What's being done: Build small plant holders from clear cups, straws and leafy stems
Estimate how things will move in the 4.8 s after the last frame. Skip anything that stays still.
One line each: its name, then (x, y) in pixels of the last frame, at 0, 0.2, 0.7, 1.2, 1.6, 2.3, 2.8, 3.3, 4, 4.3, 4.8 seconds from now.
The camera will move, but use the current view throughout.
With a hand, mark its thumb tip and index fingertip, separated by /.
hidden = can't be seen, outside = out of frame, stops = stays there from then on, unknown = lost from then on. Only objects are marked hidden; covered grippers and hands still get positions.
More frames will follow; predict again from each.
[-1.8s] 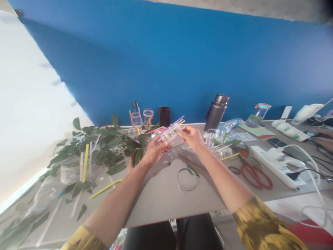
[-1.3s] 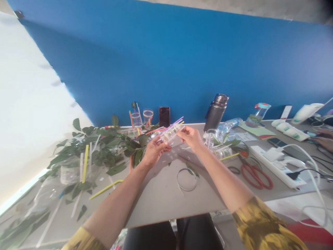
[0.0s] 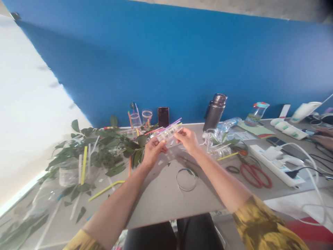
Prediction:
right hand: (174, 134)/(176, 136) (175, 130)/(176, 136) (177, 129)/(176, 136) (171, 134)/(174, 135) (171, 137)/(175, 135) (169, 139)/(173, 138) (172, 137)/(176, 135) (172, 133)/(174, 134) (174, 135)/(175, 137) (176, 130)/(174, 136) (176, 130)/(175, 136)

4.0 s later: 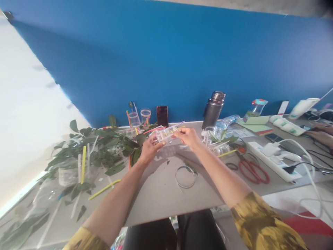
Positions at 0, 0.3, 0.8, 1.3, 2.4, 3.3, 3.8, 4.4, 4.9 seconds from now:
broad dark green leaf: hidden hidden hidden hidden hidden (125, 125) (175, 105) (174, 108) (178, 111)
right hand: (172, 133)/(173, 136) (175, 128)/(173, 134) (175, 129)/(174, 134) (180, 124)/(176, 129) (124, 167)/(124, 171) (127, 137)/(136, 139) (169, 112)/(172, 114) (169, 115)/(172, 118) (172, 120)/(171, 119)

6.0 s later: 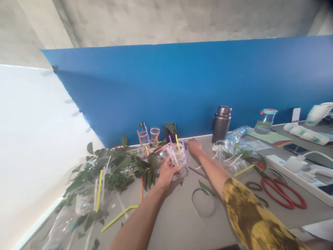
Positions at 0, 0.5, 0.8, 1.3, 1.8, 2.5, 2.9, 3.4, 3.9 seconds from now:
broad dark green leaf: (171, 128) (172, 128) (175, 128) (179, 129) (177, 129) (180, 132) (179, 131) (178, 130) (186, 134)
small leafy sprig: (187, 142) (190, 138) (194, 128) (197, 129) (192, 128) (187, 132) (181, 136) (173, 141) (179, 144)
left hand: (183, 167)/(178, 158) (182, 167)/(179, 156) (181, 168)/(178, 158) (181, 168)/(179, 160) (182, 167)/(176, 159) (183, 169)/(176, 158) (184, 168)/(177, 159) (184, 166)/(176, 158) (188, 172)/(182, 156)
right hand: (190, 146)/(189, 143) (194, 142)/(194, 139) (191, 135)/(193, 136) (193, 137)/(195, 136) (181, 137)/(186, 139) (179, 141)/(182, 143) (178, 146)/(180, 148) (185, 153)/(190, 157) (184, 165)/(178, 156)

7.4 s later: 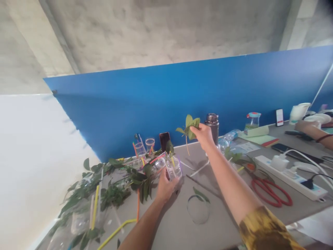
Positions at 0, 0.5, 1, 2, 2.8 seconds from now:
large light green leafy stem: (188, 129) (190, 131) (193, 167) stops
right hand: (190, 127)/(191, 129) (192, 130)/(193, 132) (189, 149)/(189, 144) (188, 146)/(182, 150) (184, 147)/(179, 150)

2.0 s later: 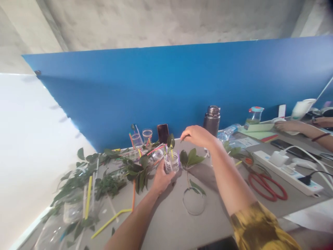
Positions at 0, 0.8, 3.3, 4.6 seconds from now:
small leafy sprig: hidden hidden (177, 147) (169, 143)
right hand: (186, 139)/(181, 143) (182, 140)/(177, 143) (181, 156)/(181, 154) (168, 136)/(165, 139)

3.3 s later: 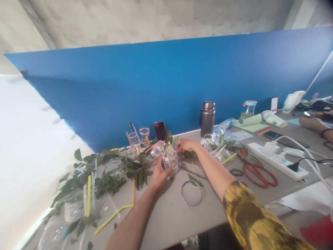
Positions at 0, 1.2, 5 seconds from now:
small leafy sprig: (174, 143) (165, 139) hidden
right hand: (178, 151)/(179, 150) (164, 133)/(161, 136) (162, 118)/(165, 119)

